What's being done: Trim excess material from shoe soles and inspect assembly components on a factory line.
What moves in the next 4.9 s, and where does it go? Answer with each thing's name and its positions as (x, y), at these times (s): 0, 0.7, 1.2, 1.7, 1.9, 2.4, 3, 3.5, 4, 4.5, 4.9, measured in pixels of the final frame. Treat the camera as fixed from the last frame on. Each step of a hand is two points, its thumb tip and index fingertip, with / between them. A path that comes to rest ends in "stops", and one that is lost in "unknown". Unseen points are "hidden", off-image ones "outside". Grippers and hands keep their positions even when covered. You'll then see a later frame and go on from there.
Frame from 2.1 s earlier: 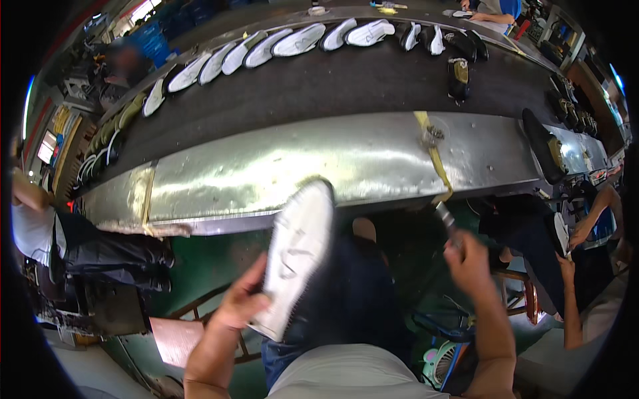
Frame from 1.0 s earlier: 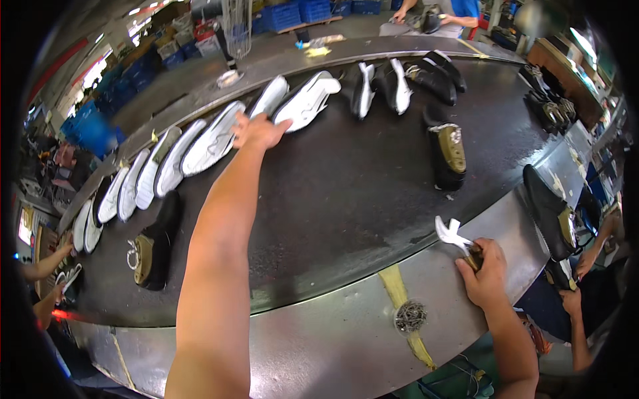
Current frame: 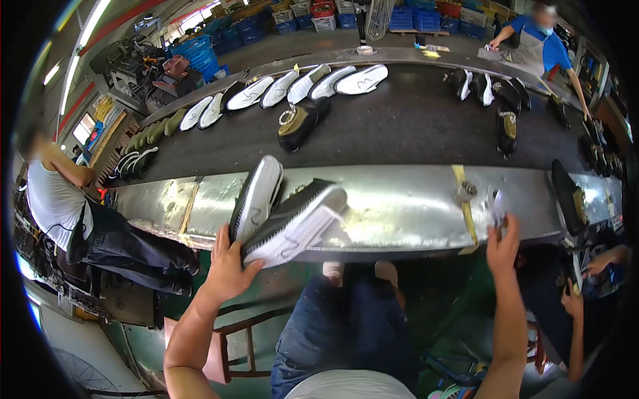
metal lasting pliers: (498, 214) (398, 336) (374, 351) (364, 327) (359, 329) (366, 330) (377, 321) (407, 337) (374, 350) (380, 322) (395, 316)
black shoe with white underside marked 2: (295, 224) (301, 254) (345, 347) (338, 339) (335, 338) (339, 334) (347, 330) (369, 331) (369, 331) (367, 325) (364, 324)
black shoe with white underside marked 2: (257, 199) (256, 213) stops
left hand: (259, 264)/(240, 238) (336, 216)/(326, 190) (347, 335)/(347, 304) (336, 315)/(337, 297) (332, 315)/(334, 297) (338, 306)/(339, 290) (332, 335)/(328, 309) (351, 353)/(348, 320) (350, 336)/(353, 322) (355, 330)/(351, 312) (360, 333)/(364, 311)
right hand: (491, 228)/(505, 215) (392, 354)/(402, 344) (375, 373)/(371, 361) (366, 339)/(370, 332) (368, 345)/(372, 335) (372, 349)/(378, 347) (362, 338)/(372, 336) (406, 359)/(413, 350) (390, 366)/(392, 357) (392, 339)/(397, 326) (398, 338)/(402, 336)

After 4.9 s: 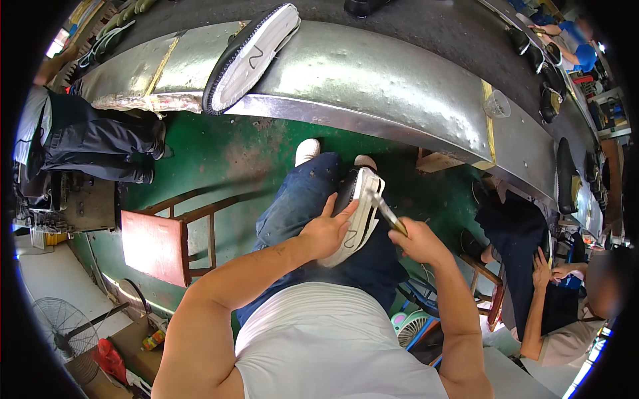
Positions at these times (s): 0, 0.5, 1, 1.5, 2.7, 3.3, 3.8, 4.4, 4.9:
metal lasting pliers: (387, 212) (372, 211) (409, 247) (382, 247) (366, 232) (381, 207) (366, 258) (361, 269) (356, 276)
black shoe with white underside marked 2: (354, 215) (353, 218) (375, 210) (351, 228) (359, 224) (355, 227) (353, 227) (354, 230) (355, 224)
left hand: (347, 225)/(354, 199) (336, 240)/(327, 207) (351, 228)/(372, 178) (340, 223)/(336, 210) (351, 215)/(350, 188) (352, 216)/(339, 189) (359, 218)/(355, 206) (355, 229)/(349, 199) (348, 237)/(338, 208)
right hand: (388, 239)/(390, 238) (375, 233)/(379, 231) (393, 264)/(395, 252) (387, 269)/(388, 251) (360, 252)/(355, 253) (384, 218)/(379, 232) (379, 273)/(380, 258) (368, 287)/(372, 282) (375, 286)/(376, 277)

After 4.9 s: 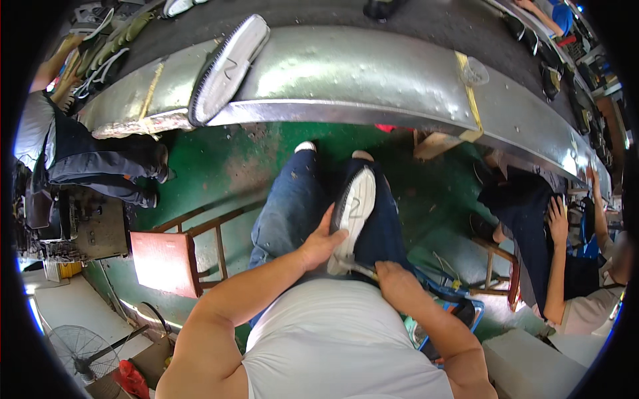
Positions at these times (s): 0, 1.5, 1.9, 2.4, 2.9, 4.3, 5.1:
metal lasting pliers: (359, 269) (395, 226) (391, 229) (382, 191) (376, 199) (352, 199) (358, 190)
black shoe with white underside marked 2: (351, 217) outside outside stops
black shoe with white underside marked 2: (229, 70) hidden (239, 112) (341, 218) (336, 210) stops
left hand: (346, 232)/(335, 206) (336, 5)/outside (246, 52)/(256, 40) (344, 211)/(349, 171) (335, 179)/(340, 159) (327, 183)/(333, 156) (327, 184)/(331, 157)
right hand: (380, 278)/(380, 268) (390, 241)/(384, 247) (386, 247)/(381, 251) (368, 220)/(382, 200) (373, 227)/(372, 218) (356, 213)/(361, 204) (356, 211)/(363, 213)

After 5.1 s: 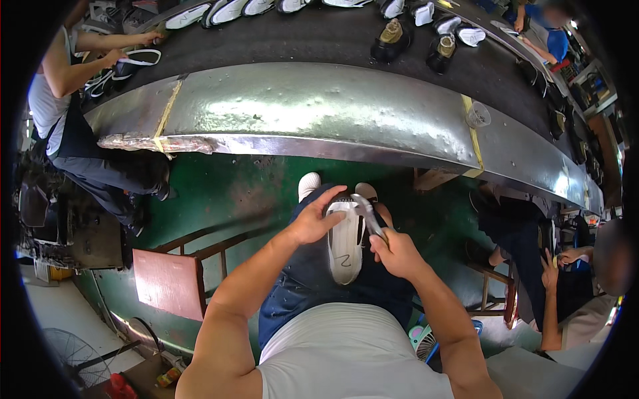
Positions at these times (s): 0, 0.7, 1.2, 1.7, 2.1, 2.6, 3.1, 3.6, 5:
metal lasting pliers: (371, 221) (390, 237) (394, 267) (370, 268) (379, 244) (396, 220) (409, 252) (414, 250) (389, 260)
black shoe with white underside marked 2: (345, 239) (356, 244) (359, 246) (359, 247) (359, 244) (359, 247) (366, 239) (356, 241) (360, 252)
left hand: (343, 215)/(346, 189) (345, 242)/(345, 239) (348, 271)/(361, 235) (342, 238)/(349, 236) (344, 239)/(344, 229) (362, 252)/(368, 228) (342, 275)/(346, 234) (389, 199)/(374, 198) (375, 234)/(367, 222)
right hand: (370, 242)/(376, 243) (373, 263)/(378, 249) (398, 292)/(398, 277) (383, 288)/(384, 275) (391, 261)/(394, 241) (398, 245)/(396, 242) (407, 266)/(400, 266) (404, 269)/(405, 261) (398, 278)/(386, 274)

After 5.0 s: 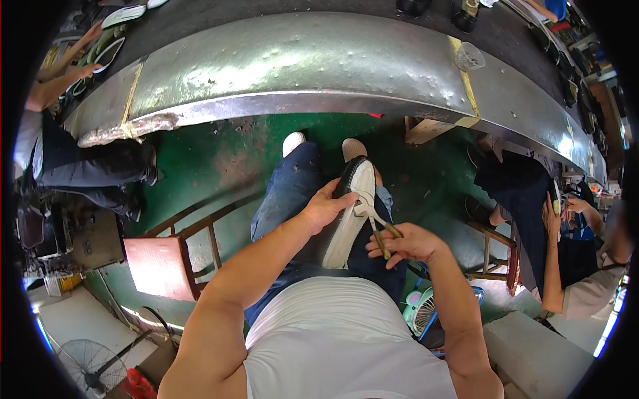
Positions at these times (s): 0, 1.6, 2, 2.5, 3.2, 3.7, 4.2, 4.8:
metal lasting pliers: (375, 223) (362, 264) (378, 264) (416, 170) (501, 84) (500, 99) (496, 94) (492, 102)
black shoe with white underside marked 2: (348, 213) (353, 215) (360, 218) (349, 214) outside outside stops
black shoe with white underside marked S: outside outside outside outside outside outside outside (235, 51)
black shoe with white underside: outside outside outside outside outside outside outside (192, 41)
left hand: (357, 194)/(350, 181) (355, 222)/(340, 184) (344, 253)/(332, 209) (337, 238)/(326, 200) (405, 9)/outside outside outside (192, 87)/(176, 93)
right hand: (385, 244)/(374, 239) (382, 275)/(383, 263) (390, 279)/(388, 281) (424, 192)/(418, 196) (500, 97)/(512, 94) (497, 112)/(511, 105) (493, 108)/(508, 100) (484, 112)/(500, 104)

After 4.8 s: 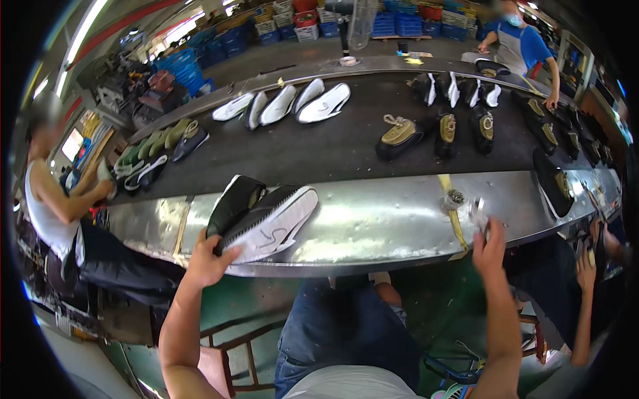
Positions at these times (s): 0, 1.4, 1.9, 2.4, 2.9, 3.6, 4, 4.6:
metal lasting pliers: (481, 221) (374, 356) (358, 332) (360, 337) (375, 323) (399, 349) hidden hidden
black shoe with white underside marked S: (270, 225) (349, 350) (340, 346) (342, 344) (347, 340) (373, 344) (379, 349) (376, 338)
black shoe with white underside: (234, 206) (227, 233) stops
left hand: (239, 252)/(226, 250) (347, 334)/(343, 307) (331, 320)/(330, 305) (333, 317)/(331, 304) (330, 349)/(330, 321) (353, 329)/(357, 316) (357, 341)/(354, 348) (324, 299)/(338, 304)
right hand: (476, 234)/(489, 220) (375, 371)/(366, 370) (361, 345)/(367, 338) (369, 354)/(374, 348) (363, 348)/(373, 338) (386, 360)/(383, 346) (388, 366)/(386, 349) (386, 359)/(383, 346)

